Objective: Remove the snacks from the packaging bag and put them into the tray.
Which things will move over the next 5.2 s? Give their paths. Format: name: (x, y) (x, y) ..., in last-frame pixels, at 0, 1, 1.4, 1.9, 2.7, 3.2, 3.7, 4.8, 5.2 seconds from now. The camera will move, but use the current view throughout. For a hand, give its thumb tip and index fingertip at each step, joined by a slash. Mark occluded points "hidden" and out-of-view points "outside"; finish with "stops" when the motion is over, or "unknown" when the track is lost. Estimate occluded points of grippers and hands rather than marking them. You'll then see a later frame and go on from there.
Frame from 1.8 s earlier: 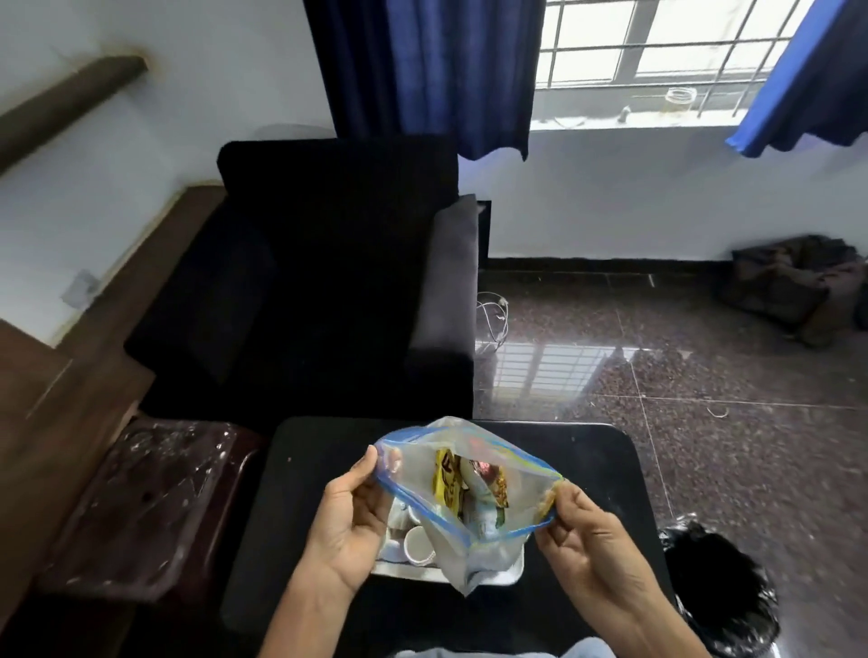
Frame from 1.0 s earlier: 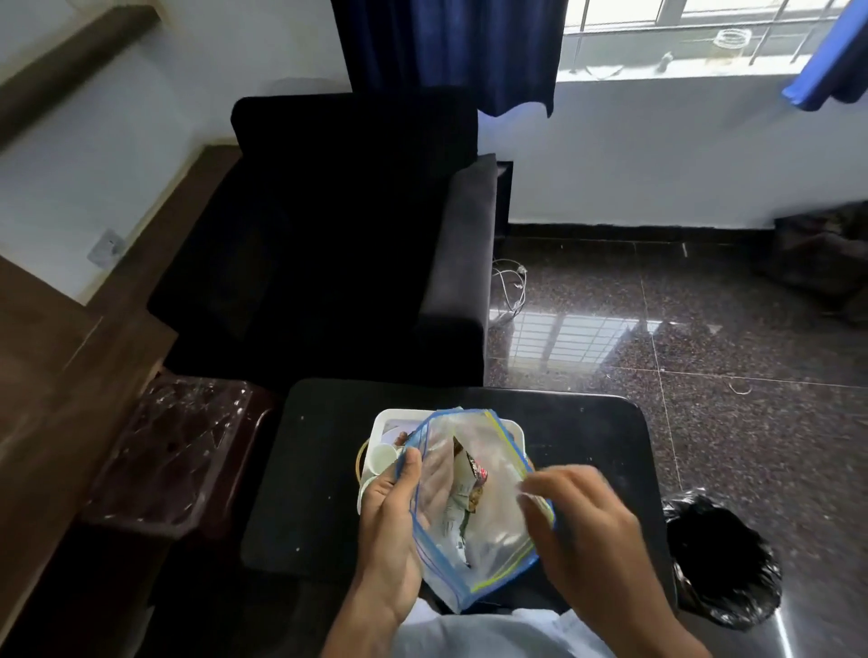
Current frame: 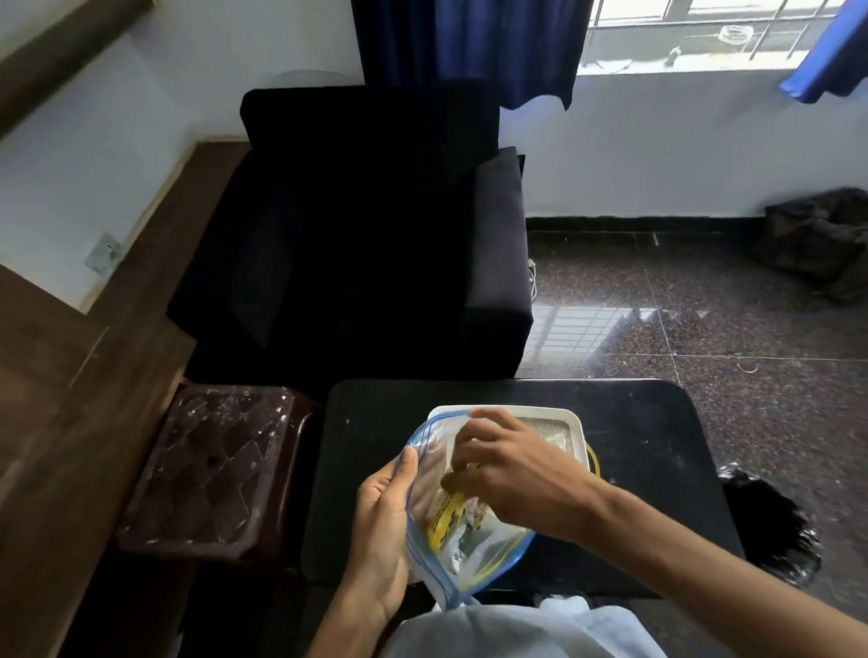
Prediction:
clear zip bag with blue seal: (465, 522) (590, 490) (616, 506) (637, 492) (710, 500) (685, 495) (653, 500) (664, 481) (678, 488)
yellow Zoff soya chunks packet: (452, 516) (676, 440) (670, 465) (696, 468) (731, 473) stops
maroon mixture snack packet: hidden (584, 455) (607, 465) (626, 461) (643, 502) (654, 528) (693, 429) (642, 453) (685, 445)
green snack packet: (471, 540) (614, 491) (644, 497) (657, 499) (720, 522) (689, 513) (661, 505) (673, 473) (675, 478)
left hand: (417, 450)/(445, 447) (529, 466)/(542, 447) (553, 485)/(562, 464) (588, 466)/(583, 453) (646, 458)/(661, 445) (631, 459)/(644, 451) (607, 468)/(611, 459) (626, 468)/(621, 455) (641, 469)/(648, 455)
right hand: (471, 487)/(451, 493) (680, 449)/(679, 441) (674, 486)/(676, 478) (694, 491)/(692, 488) (641, 496)/(617, 486) (658, 502)/(657, 497) (705, 410)/(697, 392) (667, 468)/(676, 469) (690, 495)/(678, 494)

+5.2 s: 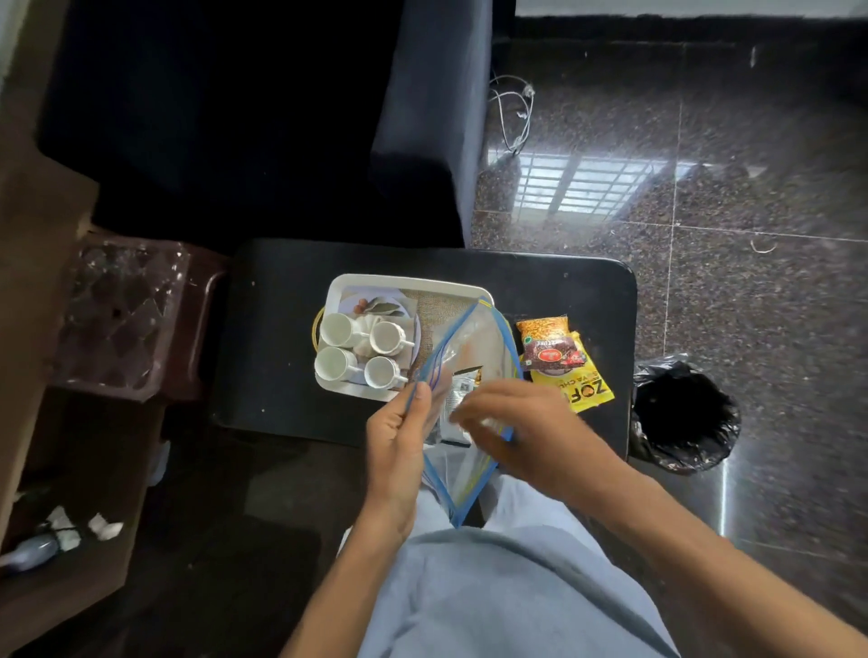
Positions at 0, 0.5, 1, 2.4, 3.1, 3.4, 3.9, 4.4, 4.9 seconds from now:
clear zip bag with blue seal: (465, 407) (514, 427) (495, 439) (416, 431) (418, 427) (443, 405) (451, 311) (355, 360) (325, 362)
green snack packet: (464, 396) (488, 432) (469, 444) (524, 400) (532, 396) stops
left hand: (427, 383)/(447, 366) (449, 399)/(474, 384) (441, 410)/(460, 394) (377, 411)/(400, 393) (374, 405)/(398, 387) (410, 390)/(433, 376) (334, 386)/(312, 352) (259, 373)/(314, 345) (286, 365)/(277, 358)
right hand: (469, 417)/(454, 416) (491, 401)/(467, 381) (467, 412)/(471, 410) (521, 390)/(541, 402) (547, 381)/(564, 374) (448, 478)/(476, 342) (425, 340)/(435, 329) (294, 395)/(310, 374) (261, 398)/(298, 345)

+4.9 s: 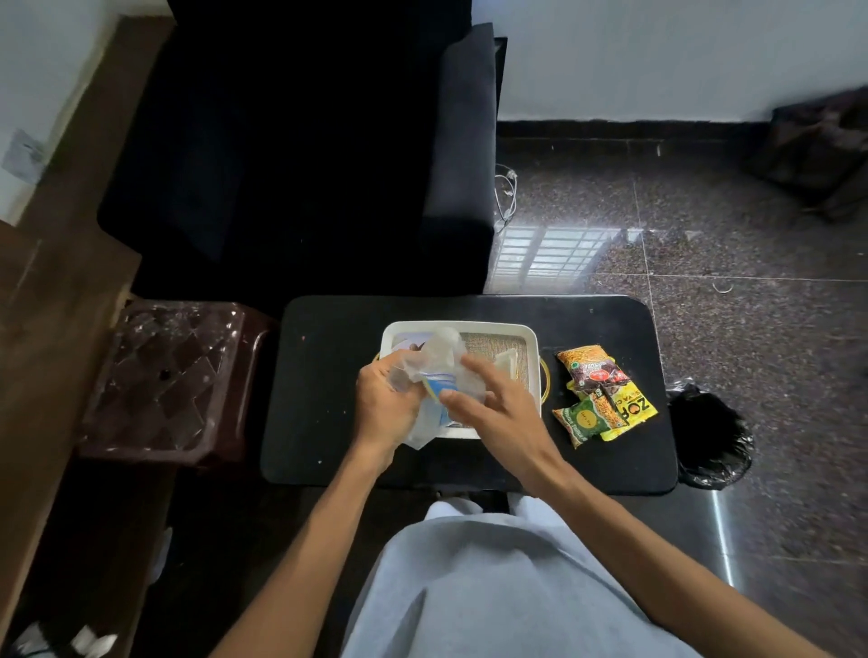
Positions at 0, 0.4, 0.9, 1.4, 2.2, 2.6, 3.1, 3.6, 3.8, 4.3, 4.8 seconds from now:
clear zip bag with blue seal: (437, 383) (448, 363) (472, 375) (592, 405) (712, 429) (704, 430) (681, 434) stops
green snack packet: (589, 418) (589, 418) (589, 418) (589, 418) (589, 418) (589, 418) (589, 417) (589, 415) (586, 417) (581, 407) (522, 367)
left hand: (437, 373)/(439, 363) (453, 384)/(441, 350) (469, 378)/(456, 351) (612, 393)/(618, 374) (710, 423)/(715, 402) (678, 412)/(682, 395) (649, 394)/(636, 367) (595, 398)/(578, 363) (565, 404)/(550, 369) (526, 420)/(525, 396) (513, 376)/(501, 353)
right hand: (442, 393)/(455, 352) (454, 375)/(469, 378) (454, 420)/(461, 409) (602, 419)/(640, 352) (719, 420)/(749, 422) (695, 428)/(736, 428) (711, 404)/(722, 402) (604, 417)/(618, 405) (600, 415)/(612, 407) (591, 406)/(601, 402) (540, 355)/(548, 335)

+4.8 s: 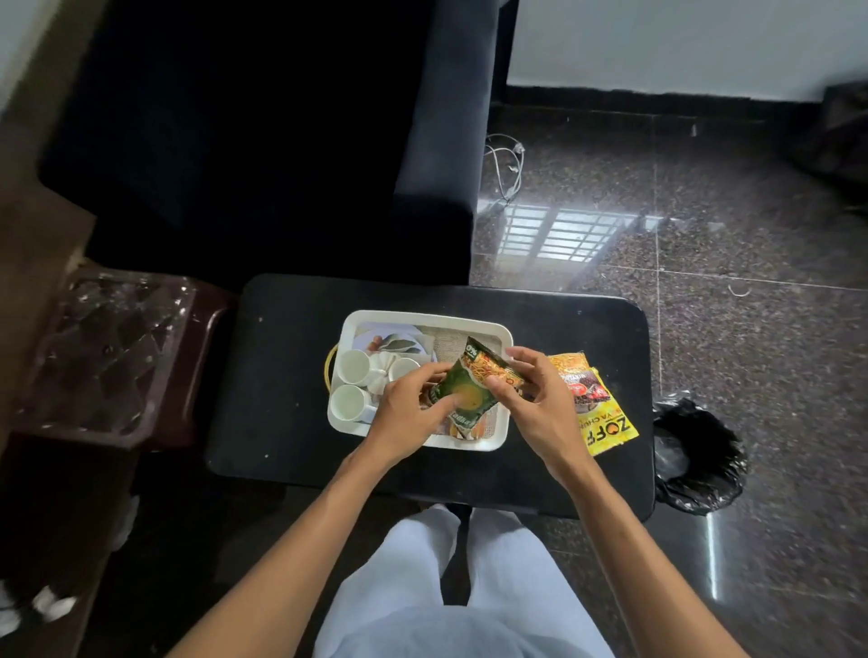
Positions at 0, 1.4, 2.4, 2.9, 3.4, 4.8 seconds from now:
maroon mixture snack packet: (578, 381) (578, 381) (572, 380) (550, 343) (473, 311) (422, 322)
green snack packet: (475, 384) (370, 318) stops
left hand: (460, 396)/(451, 366) (345, 319)/(347, 313) (529, 382)/(536, 357) (528, 350)/(531, 314) (463, 319)/(456, 306) (434, 325)/(444, 307)
right hand: (489, 377)/(505, 351) (371, 319)/(388, 315) (573, 387)/(599, 409) (563, 342)/(569, 329) (479, 319)/(499, 302) (492, 344)/(508, 330)

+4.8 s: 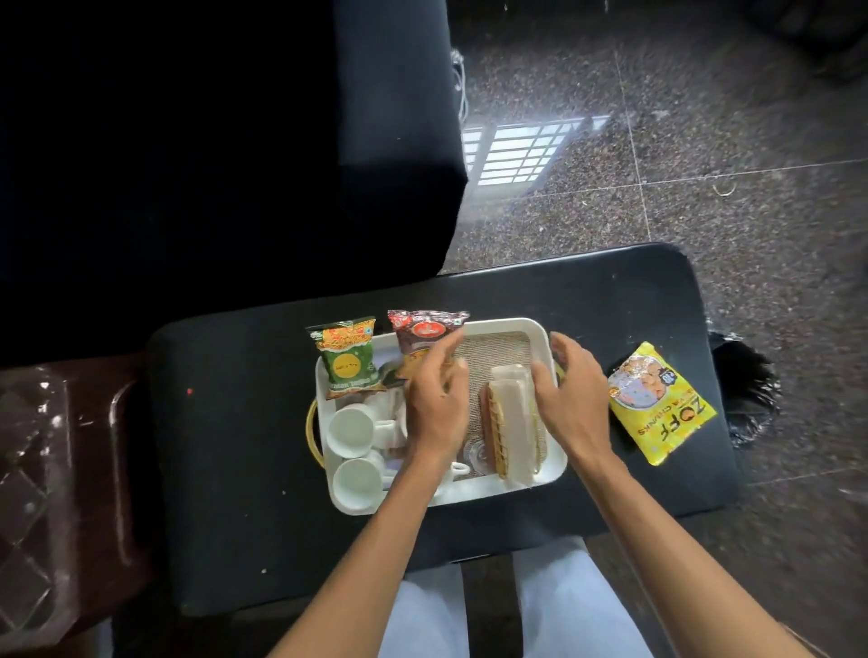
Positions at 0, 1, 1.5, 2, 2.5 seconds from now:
yellow Zoff soya chunks packet: (655, 402) (661, 404) (662, 369) (557, 326) (506, 332)
left hand: (456, 361)/(462, 330) (646, 381)/(650, 361) (631, 375)/(622, 362) (525, 352)/(514, 329) (478, 349)/(464, 329)
right hand: (538, 362)/(550, 335) (660, 436)/(676, 387) (673, 399)/(695, 391) (563, 330)/(578, 320) (519, 334)/(527, 325)

